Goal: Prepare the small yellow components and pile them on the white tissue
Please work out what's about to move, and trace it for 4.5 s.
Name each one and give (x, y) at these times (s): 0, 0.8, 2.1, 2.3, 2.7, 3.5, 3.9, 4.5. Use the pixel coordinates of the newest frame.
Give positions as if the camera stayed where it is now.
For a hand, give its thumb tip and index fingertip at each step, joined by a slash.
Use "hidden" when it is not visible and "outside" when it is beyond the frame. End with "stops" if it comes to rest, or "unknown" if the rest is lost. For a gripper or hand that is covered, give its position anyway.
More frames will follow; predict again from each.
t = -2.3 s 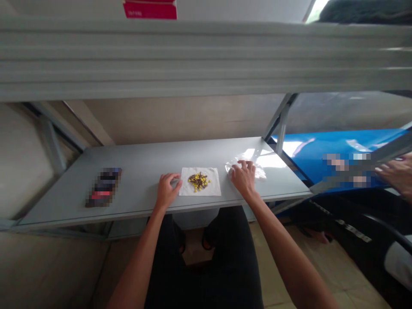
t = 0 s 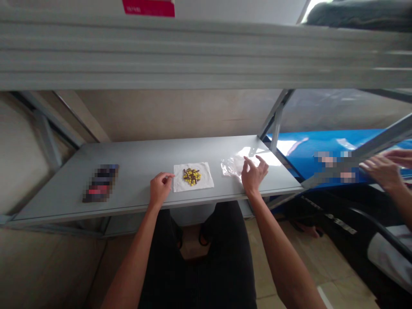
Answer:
small clear plastic zip bag: (251, 155) (207, 169) (176, 176) stops
left hand: (170, 177)/(174, 177) (179, 179)/(182, 176) (182, 179)/(173, 166) (184, 182)/(175, 168) (186, 184)/(178, 168) stops
right hand: (247, 163)/(244, 158) (216, 169)/(211, 164) (180, 176)/(178, 173) (181, 177)/(177, 178) (179, 178)/(180, 178) (203, 170)/(199, 167) (200, 171)/(199, 172) (188, 171)/(186, 171)

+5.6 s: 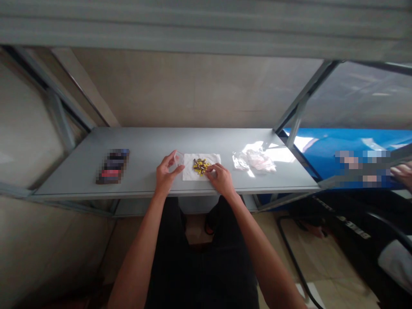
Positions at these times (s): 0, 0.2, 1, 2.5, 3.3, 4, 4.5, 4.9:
small clear plastic zip bag: (176, 163) (177, 165) (186, 170) stops
left hand: (184, 166)/(177, 151) (184, 165)/(176, 153) (197, 175)/(191, 162) (198, 176)/(189, 157) (192, 170)/(185, 154) (193, 171)/(189, 158) (197, 176)/(192, 161) (195, 174)/(189, 159)
right hand: (207, 173)/(206, 171) (208, 173)/(206, 170) (199, 164)/(199, 164) (195, 169)/(191, 166) (212, 165)/(210, 166) (213, 164)/(210, 167) (193, 167)/(193, 167) (212, 165)/(211, 165)

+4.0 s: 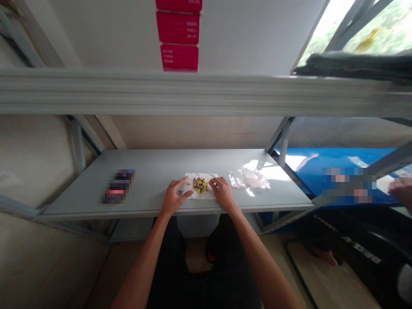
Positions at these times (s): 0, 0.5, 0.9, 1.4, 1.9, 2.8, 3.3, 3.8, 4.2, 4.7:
right hand: (211, 182)/(208, 185) (192, 185)/(192, 184) (210, 182)/(208, 182) (212, 185)/(209, 185) (204, 183)/(202, 180) (208, 188)/(207, 188) (192, 183)/(192, 185) (206, 183)/(203, 184) (204, 190)/(201, 190) (192, 184)/(188, 186)

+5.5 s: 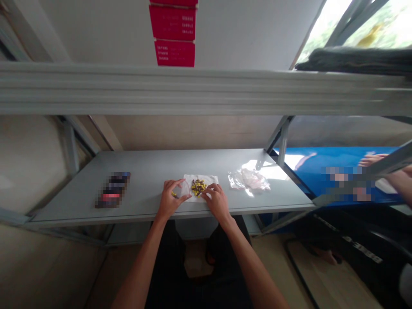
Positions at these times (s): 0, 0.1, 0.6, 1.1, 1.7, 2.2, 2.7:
small clear plastic zip bag: (180, 191) (181, 190) (180, 191) (186, 193) (184, 201) (182, 199) (181, 203)
left hand: (192, 194)/(186, 180) (192, 194)/(186, 180) (188, 191)/(187, 182) (181, 186)/(183, 183) (182, 188)/(181, 192) stops
right hand: (204, 193)/(202, 194) (203, 192)/(202, 193) (185, 186)/(184, 191) (191, 183)/(187, 180) (186, 189)/(185, 192) (187, 189)/(187, 194) (186, 190)/(186, 196)

